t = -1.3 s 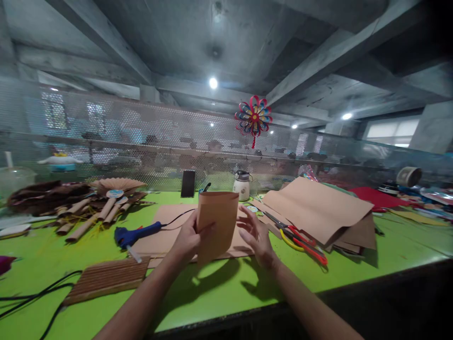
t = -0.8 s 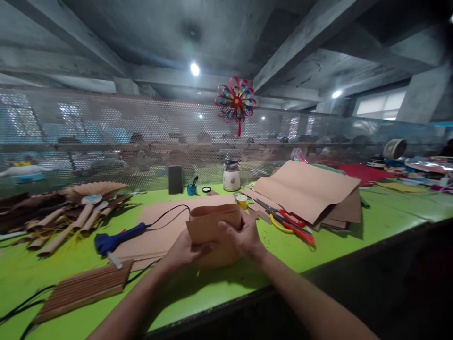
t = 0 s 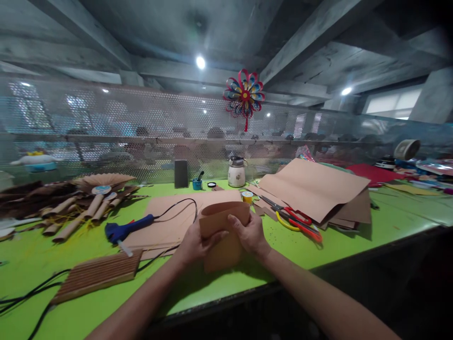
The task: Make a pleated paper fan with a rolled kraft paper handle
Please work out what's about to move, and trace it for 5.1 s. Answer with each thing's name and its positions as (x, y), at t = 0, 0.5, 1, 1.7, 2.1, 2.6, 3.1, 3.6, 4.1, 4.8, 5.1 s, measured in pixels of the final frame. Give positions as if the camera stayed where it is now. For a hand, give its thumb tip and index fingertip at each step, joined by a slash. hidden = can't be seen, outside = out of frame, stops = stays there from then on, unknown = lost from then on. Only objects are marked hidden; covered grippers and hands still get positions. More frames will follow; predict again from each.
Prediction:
folded kraft paper sheet: (224, 235) (224, 236) (223, 237) (225, 235) (223, 237) (220, 233) (221, 230) (218, 252) (216, 256) (212, 260) (219, 265)
left hand: (225, 233)/(219, 221) (225, 236)/(222, 237) (224, 237)/(220, 241) (226, 231)/(228, 226) (222, 225)/(226, 224) (219, 221)/(222, 230) (220, 236)/(213, 241) (215, 254)/(203, 234) (210, 253)/(205, 242) (207, 256)/(197, 237) (222, 259)/(228, 249)
right hand: (228, 217)/(229, 211) (227, 218)/(228, 212) (226, 218)/(228, 214) (228, 213)/(231, 208) (231, 211)/(228, 211) (229, 211)/(225, 213) (228, 215)/(229, 217) (238, 243)/(238, 226) (224, 266)/(225, 244) (223, 268)/(219, 249) (223, 268)/(219, 249)

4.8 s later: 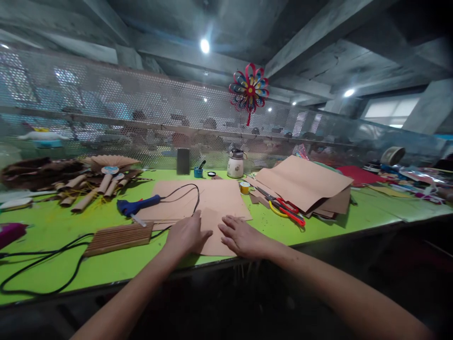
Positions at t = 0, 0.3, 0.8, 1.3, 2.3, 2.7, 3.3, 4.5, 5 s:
folded kraft paper sheet: (212, 234) (218, 238) (224, 238) (225, 234) (224, 231) (223, 231) (226, 234) (218, 231) (215, 235)
left hand: (208, 231)/(199, 216) (221, 233)/(226, 227) (220, 230)/(220, 224) (220, 229)/(219, 225) (221, 229)/(216, 224) (220, 230)/(212, 218) (220, 230)/(213, 221) (208, 247)/(206, 242) (206, 224)/(200, 221)
right hand: (222, 240)/(219, 227) (222, 240)/(218, 226) (228, 238)/(226, 222) (235, 239)/(234, 224) (236, 274)/(234, 245) (232, 260)/(233, 240) (230, 233)/(231, 218) (230, 265)/(232, 234) (231, 264)/(231, 237)

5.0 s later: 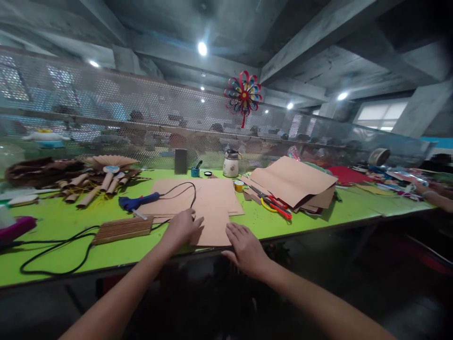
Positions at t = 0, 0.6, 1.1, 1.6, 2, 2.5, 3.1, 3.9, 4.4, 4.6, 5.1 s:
folded kraft paper sheet: (210, 228) (205, 231) (204, 248) (197, 258) (197, 265) (201, 223) (201, 223) (201, 224) (203, 224) stops
red and black utility knife: (277, 209) (277, 209) (277, 209) (277, 209) (277, 209) (277, 209) (276, 205) (270, 199) (277, 197) (264, 205) (259, 217)
left hand: (201, 218)/(196, 216) (207, 213)/(206, 209) (202, 225)/(203, 214) (198, 232)/(198, 219) (198, 236)/(200, 223) (209, 204)/(214, 198) (207, 203)/(215, 197) (209, 204)/(217, 202) (208, 207)/(217, 204) stops
right hand: (224, 252)/(224, 229) (244, 218)/(239, 215) (237, 227)/(239, 235) (247, 221)/(239, 237) (237, 232)/(238, 244) (256, 207)/(256, 219) (267, 199)/(272, 206) (265, 197)/(270, 203) (274, 202)/(275, 201) (266, 209)/(263, 205) (268, 221)/(261, 215)

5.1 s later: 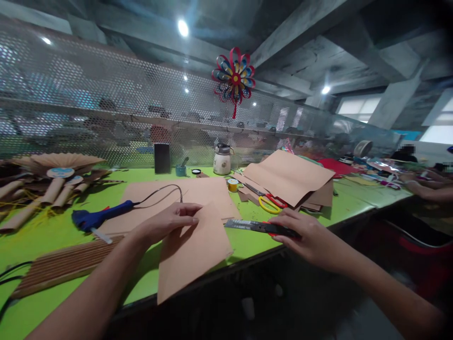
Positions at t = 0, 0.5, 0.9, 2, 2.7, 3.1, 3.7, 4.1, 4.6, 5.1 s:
folded kraft paper sheet: (193, 248) (194, 251) (199, 255) (212, 261) (212, 260) (212, 259) stops
red and black utility knife: (263, 228) (261, 227) (268, 256) (273, 274) (269, 280) (264, 282) (259, 285) (250, 284) (242, 288) (233, 291)
left hand: (201, 223)/(212, 214) (203, 224)/(214, 214) (211, 229)/(220, 222) (226, 237)/(233, 230) stops
right hand: (277, 236)/(267, 227) (270, 236)/(262, 227) (276, 263)/(263, 253) (274, 286)/(270, 279) (273, 294)/(268, 282) (267, 296)/(263, 284) (262, 297)/(258, 287) (250, 297)/(248, 286) (243, 298)/(244, 290) (233, 302)/(234, 294)

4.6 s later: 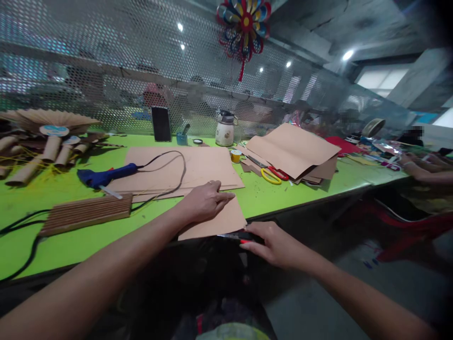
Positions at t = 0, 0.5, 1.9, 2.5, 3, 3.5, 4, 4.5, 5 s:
folded kraft paper sheet: (215, 216) (215, 215) (215, 214) (214, 213) (208, 211) (214, 207) stops
red and black utility knife: (243, 239) (235, 240) (218, 243) (276, 212) (278, 188) (269, 193) (261, 210) (276, 214) (273, 210)
left hand: (229, 201)/(236, 197) (230, 200)/(236, 196) (227, 195)/(230, 187) (225, 189)/(219, 194) (232, 184)/(232, 193) (218, 186)/(219, 181) (231, 182)/(223, 192) (229, 172)/(219, 188) (230, 173)/(220, 188)
right hand: (243, 246)/(243, 241) (235, 248)/(235, 243) (223, 253)/(224, 252) (265, 223)/(266, 220) (252, 209)/(251, 181) (248, 206)/(266, 207) (241, 212)/(253, 220) (276, 219)/(265, 221) (282, 221)/(279, 211)

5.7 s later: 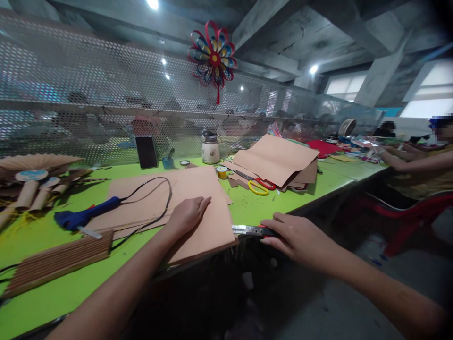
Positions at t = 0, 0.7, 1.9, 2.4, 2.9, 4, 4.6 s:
red and black utility knife: (262, 231) (257, 237) (257, 241) (253, 243) (249, 247) (233, 257) (220, 259)
left hand: (210, 199)/(205, 211) (209, 207)/(202, 212) (212, 220)/(218, 217) stops
right hand: (265, 238)/(262, 230) (255, 244)/(260, 239) (255, 248)/(261, 247) (252, 251)/(259, 250) (251, 254)/(259, 253) (234, 265)/(243, 262) (222, 269)/(234, 264)

